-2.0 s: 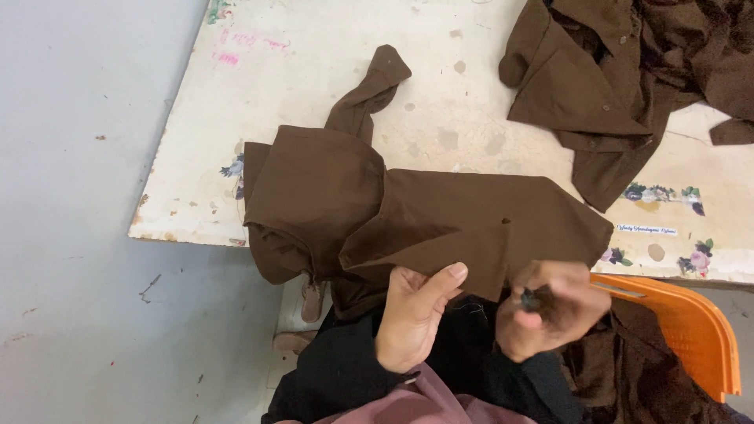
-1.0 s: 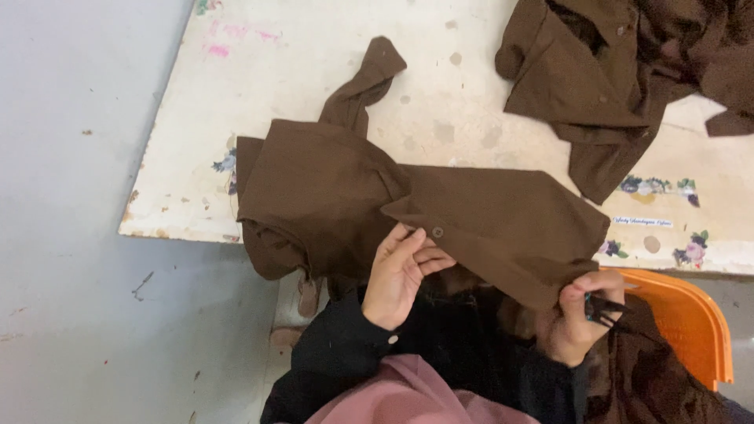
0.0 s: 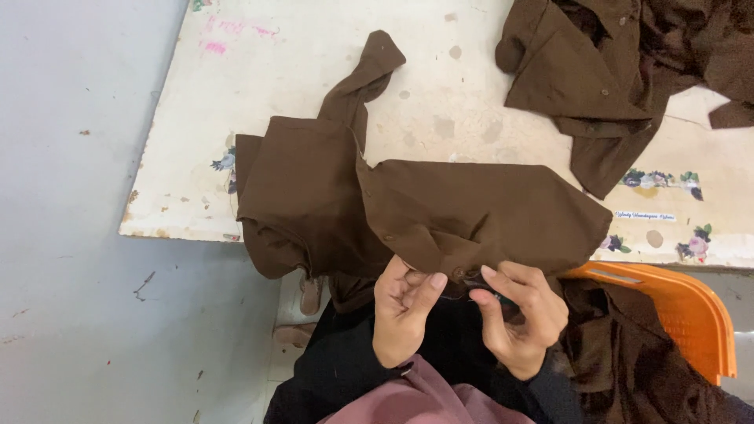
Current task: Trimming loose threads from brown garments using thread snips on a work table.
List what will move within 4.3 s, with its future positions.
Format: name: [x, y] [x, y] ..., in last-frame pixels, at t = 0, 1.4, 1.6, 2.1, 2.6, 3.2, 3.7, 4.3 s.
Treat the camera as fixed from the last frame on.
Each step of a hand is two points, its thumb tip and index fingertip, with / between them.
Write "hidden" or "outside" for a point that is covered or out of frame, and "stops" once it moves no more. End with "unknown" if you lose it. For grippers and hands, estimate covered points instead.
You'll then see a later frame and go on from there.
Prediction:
black and teal thread snips: [489, 289] [513, 295] [509, 265] [468, 276] [509, 324] [478, 264] [472, 269] [501, 259]
left hand: [441, 277]/[440, 260] [448, 270]/[446, 252] [398, 242]/[387, 266] [412, 265]/[389, 300] [368, 199]/[391, 201] [405, 252]/[418, 248] [409, 254]/[419, 250] [366, 229]/[369, 256]
right hand: [473, 288]/[486, 274] [482, 275]/[472, 284] [490, 244]/[488, 249] [446, 277]/[460, 257] [505, 274]/[489, 275] [458, 268]/[468, 251] [456, 272]/[459, 263] [483, 261]/[500, 237]

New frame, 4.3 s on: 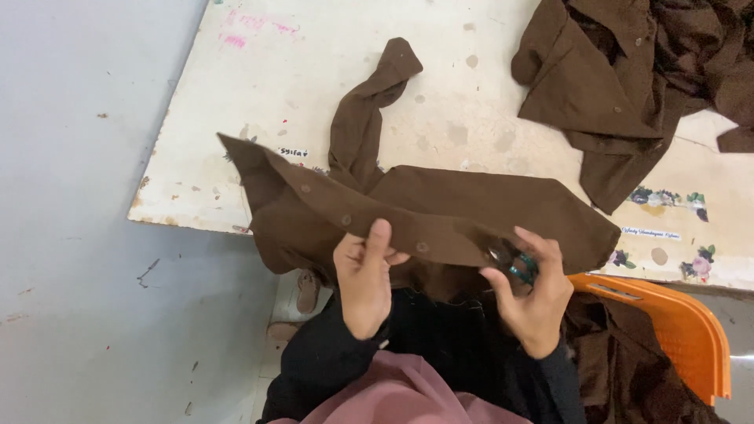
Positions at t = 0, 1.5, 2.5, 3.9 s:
brown button-up shirt: [412, 221] [431, 240] [438, 251] [445, 282]
black and teal thread snips: [514, 265] [493, 287] [461, 296] [514, 329]
left hand: [382, 228]/[384, 254] [408, 258]/[412, 249] [435, 278]/[423, 261] [418, 306]/[432, 286]
right hand: [496, 267]/[514, 244] [479, 283]/[495, 264] [441, 307]/[447, 288] [506, 290]/[502, 287]

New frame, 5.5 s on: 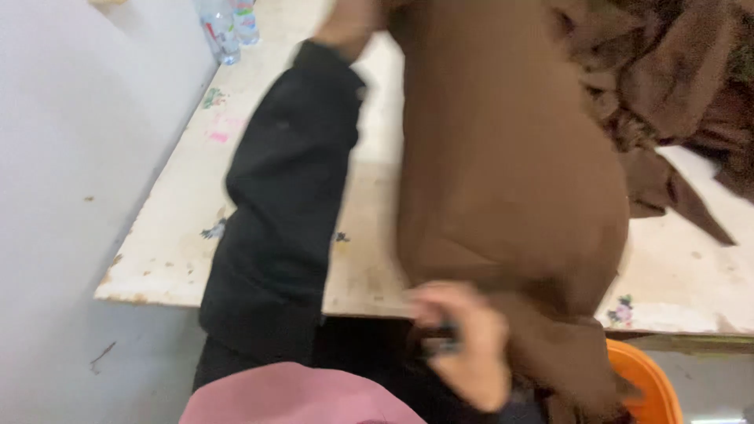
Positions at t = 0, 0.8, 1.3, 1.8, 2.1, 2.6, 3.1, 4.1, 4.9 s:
brown button-up shirt: [512, 188] [389, 230] [379, 202] [373, 178] [383, 184] [378, 183] [389, 201] stops
black and teal thread snips: [441, 339] [453, 249] [435, 164] [430, 142] [443, 169] [416, 218] [481, 213] [472, 210] [525, 206]
left hand: outside [329, 191]/[309, 168] [316, 135]/[297, 119] [309, 129]/[296, 119] [338, 194]/[323, 172] [317, 246]/[319, 229] [293, 238]/[297, 229] [347, 243]/[330, 228] [247, 253]/[262, 242]
right hand: [429, 317]/[418, 299] [452, 243]/[447, 225] [439, 165]/[428, 148] [431, 144]/[428, 134] [443, 174]/[435, 160] [411, 220]/[405, 214] [459, 210]/[462, 212] [453, 208]/[455, 211] [510, 193]/[503, 201]

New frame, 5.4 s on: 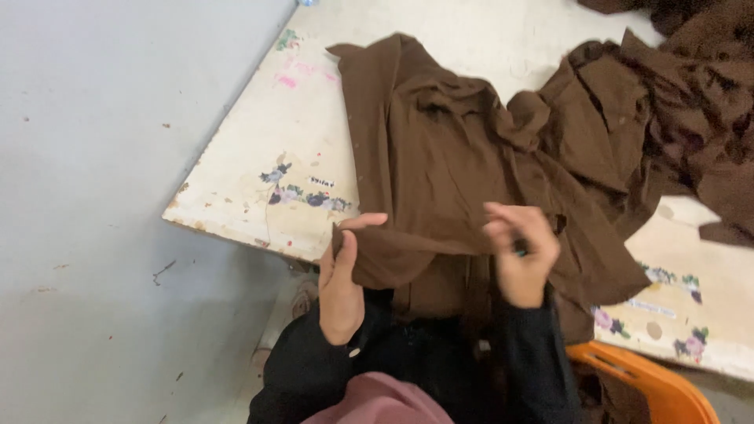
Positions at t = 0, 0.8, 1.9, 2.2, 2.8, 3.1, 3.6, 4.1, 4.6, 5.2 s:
brown button-up shirt: [459, 188] [473, 193] [451, 178] [454, 170] [478, 146] [485, 147] [477, 145] [467, 133] [470, 126] [477, 150]
black and teal thread snips: [520, 245] [466, 264] [523, 167] [515, 146] [622, 129] [649, 128] [567, 125] [516, 128] [616, 123] [621, 113]
left hand: [334, 230]/[371, 216] [343, 218]/[375, 225] [450, 155]/[444, 161] [448, 128]/[433, 138] [458, 49]/[428, 72] [446, 43]/[421, 70] [459, 59]/[473, 53] [448, 44]/[441, 60] [405, 20]/[405, 30] [498, 87]/[498, 83]
right hand: [487, 216]/[490, 205] [447, 260]/[443, 228] [496, 171]/[499, 175] [488, 151]/[493, 155] [576, 135]/[583, 134] [610, 124]/[609, 126] [519, 135]/[524, 132] [475, 133]/[480, 126] [567, 130]/[576, 125] [607, 111]/[609, 89]

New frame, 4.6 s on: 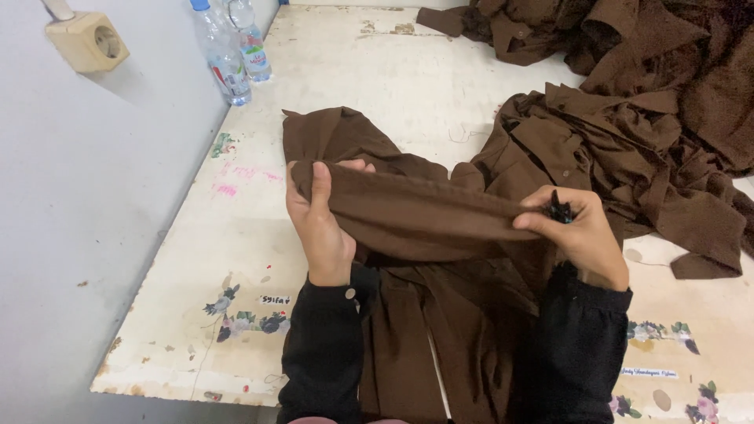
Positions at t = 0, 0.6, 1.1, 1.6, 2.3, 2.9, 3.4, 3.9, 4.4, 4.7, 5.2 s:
brown button-up shirt: [412, 241] [428, 255] [412, 256] [423, 259] [434, 255] [397, 256] [398, 251] [417, 240] [377, 247] [404, 250] [376, 249]
black and teal thread snips: [558, 210] [561, 195] [607, 189] [478, 216] [539, 211] [515, 230] [587, 216] [637, 221] [535, 227] [544, 229] [538, 234]
left hand: [318, 162]/[323, 166] [433, 194]/[432, 190] [270, 160]/[265, 150] [428, 251]/[428, 219] [456, 209]/[462, 198] [365, 175]/[355, 190] [350, 174]/[356, 193] [450, 244]/[413, 238] [482, 226]/[475, 231] [403, 186]/[429, 203] [463, 219]/[468, 231]
right hand: [513, 220]/[520, 214] [547, 192]/[542, 177] [568, 168]/[571, 167] [464, 237]/[465, 206] [503, 208]/[498, 217] [481, 244]/[483, 232] [534, 218]/[542, 208] [626, 185]/[622, 189] [490, 219]/[494, 218] [501, 224]/[500, 225] [482, 234]/[481, 211]

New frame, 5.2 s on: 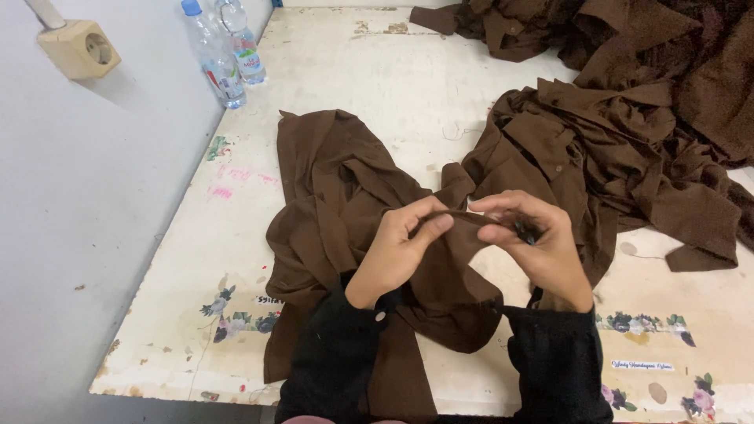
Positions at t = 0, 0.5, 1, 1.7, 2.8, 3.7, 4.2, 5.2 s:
brown button-up shirt: [365, 247] [363, 247] [363, 247] [347, 246] [373, 240] [371, 257] [380, 331] outside
black and teal thread snips: [523, 230] [545, 218] [522, 233] [484, 246] [447, 248] [444, 227] [421, 356] hidden
left hand: [451, 217]/[456, 229] [465, 226]/[443, 226] [460, 222]/[432, 224] [399, 186]/[385, 196] [344, 163]/[327, 173] [396, 228]/[374, 213] [384, 297]/[372, 289] [423, 292]/[416, 271]
right hand: [469, 230]/[467, 209] [496, 202]/[494, 202] [476, 212]/[476, 222] [436, 253]/[433, 234] [412, 263]/[407, 250] [430, 217]/[435, 213] [392, 364]/[415, 308] outside

